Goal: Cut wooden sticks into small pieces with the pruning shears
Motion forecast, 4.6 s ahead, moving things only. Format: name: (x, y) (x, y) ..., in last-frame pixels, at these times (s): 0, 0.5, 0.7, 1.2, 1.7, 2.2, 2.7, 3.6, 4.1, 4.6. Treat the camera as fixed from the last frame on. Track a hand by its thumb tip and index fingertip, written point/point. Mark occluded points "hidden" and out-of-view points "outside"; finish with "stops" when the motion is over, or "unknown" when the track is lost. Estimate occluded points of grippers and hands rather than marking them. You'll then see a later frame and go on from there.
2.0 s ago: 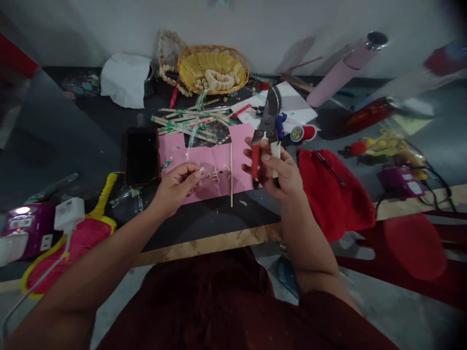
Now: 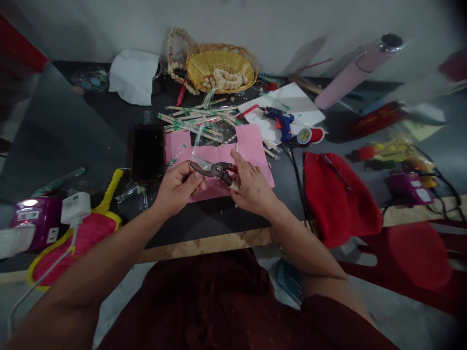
left hand: (203, 173)/(202, 178) (204, 175)/(203, 184) (206, 175)/(203, 182) (209, 178)/(205, 184) (206, 175)/(204, 176) (207, 176)/(205, 179) (209, 179)/(207, 185) (208, 179)/(205, 181) (208, 181)/(208, 183) (209, 184)/(206, 190)

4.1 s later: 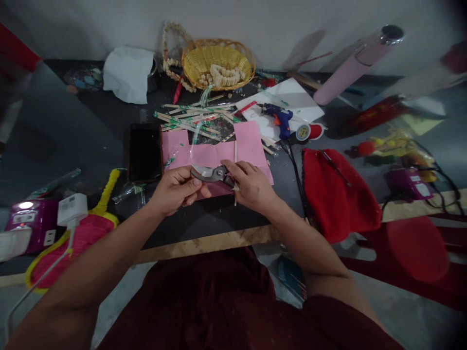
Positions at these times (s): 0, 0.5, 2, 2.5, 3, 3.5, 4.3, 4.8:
pruning shears with red and white handles: (224, 175) (225, 176) (241, 155) (254, 148) (258, 150) stops
short wooden stick: (198, 178) (198, 181) (184, 173) (212, 181) (215, 187) (215, 187) (210, 175) (209, 179)
left hand: (205, 180)/(205, 182) (206, 184)/(204, 189) (189, 180)/(191, 190) (214, 182)/(212, 182) (213, 189)/(215, 189) (207, 188)/(216, 191) (206, 178)/(208, 175) (210, 181)/(206, 183)
right hand: (233, 181)/(222, 162) (233, 181)/(221, 159) (243, 167)/(243, 141) (252, 156)/(260, 143) (217, 186)/(221, 199) (220, 184)/(218, 198) (229, 172)/(220, 170) (232, 169)/(227, 166)

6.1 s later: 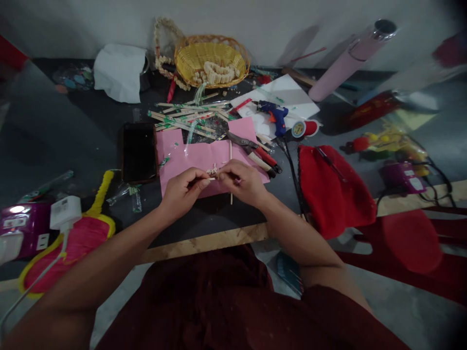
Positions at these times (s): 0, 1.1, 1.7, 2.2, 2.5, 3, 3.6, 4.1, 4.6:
right hand: (223, 174)/(221, 176) (223, 167)/(219, 168) (216, 178)/(213, 174) (215, 179)/(212, 174) (214, 179)/(211, 177) (214, 181)/(212, 182) stops

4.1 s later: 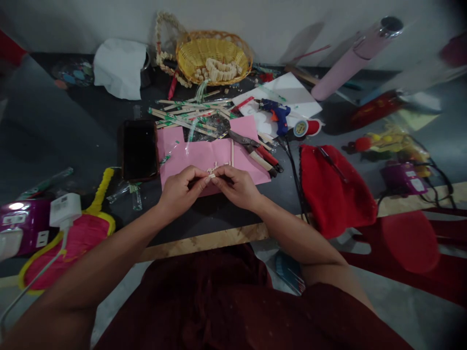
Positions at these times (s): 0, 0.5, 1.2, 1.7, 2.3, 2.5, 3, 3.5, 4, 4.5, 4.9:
pruning shears with red and white handles: (255, 148) (255, 148) (255, 148) (253, 146) (280, 129) (293, 123) (220, 158) (218, 161) (219, 162) (219, 169) (218, 169)
short wooden stick: (209, 177) (209, 176) (204, 170) (201, 166) (196, 162) (196, 163) (185, 157) (191, 163) (191, 164) (192, 167) (192, 171)
left hand: (208, 180)/(207, 178) (208, 179)/(208, 178) (203, 173)/(202, 174) (200, 170)/(199, 172) (198, 164)/(197, 169) (198, 163)/(197, 168) (191, 158)/(189, 162) (197, 163)/(194, 166) (197, 164)/(194, 167) (198, 167)/(195, 172) (201, 172)/(198, 175)
right hand: (213, 179)/(213, 181) (213, 179)/(213, 181) (227, 168)/(220, 167) (250, 154)/(249, 152) (272, 142)/(276, 145) (266, 151)/(268, 142) (234, 174)/(224, 160) (231, 176)/(223, 165) (231, 177)/(223, 164) (228, 175)/(222, 158) (232, 179)/(221, 153)

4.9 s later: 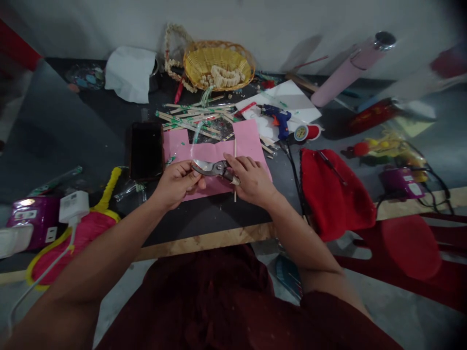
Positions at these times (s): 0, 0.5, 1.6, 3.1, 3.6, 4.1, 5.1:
pruning shears with red and white handles: (223, 170) (225, 170) (226, 171) (227, 172) (227, 172) (233, 173) (261, 148)
short wooden stick: (198, 171) (198, 170) (200, 173) (200, 172) (199, 175) (199, 179) (213, 180)
left hand: (207, 172)/(204, 175) (207, 171)/(204, 174) (207, 175)/(205, 177) (207, 173)/(204, 180) (208, 175)/(205, 183) (199, 182)/(196, 191) (213, 181)/(214, 183)
right hand: (235, 180)/(225, 155) (232, 177)/(226, 160) (235, 176)/(226, 159) (235, 177)/(227, 161) (233, 179)/(225, 159) (240, 176)/(229, 152) (219, 178)/(223, 190)

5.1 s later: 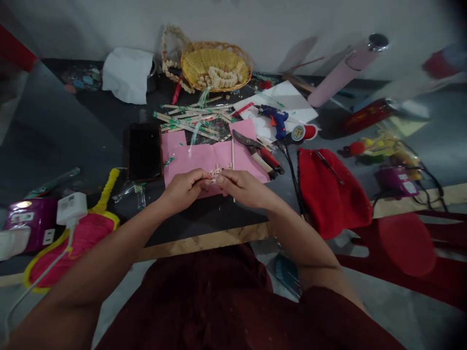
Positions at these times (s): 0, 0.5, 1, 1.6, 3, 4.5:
short wooden stick: (212, 181) (215, 182) (206, 175) (202, 168) (207, 171) (215, 183)
left hand: (212, 181)/(212, 184) (207, 185)/(212, 190) (206, 175)/(207, 182) (204, 170)/(204, 169) (209, 174)/(209, 172) (214, 185)/(216, 183)
right hand: (218, 178)/(222, 191) (218, 182)/(217, 196) (228, 171)/(223, 175) (233, 165)/(224, 161) (221, 174)/(221, 174) (223, 180)/(220, 181)

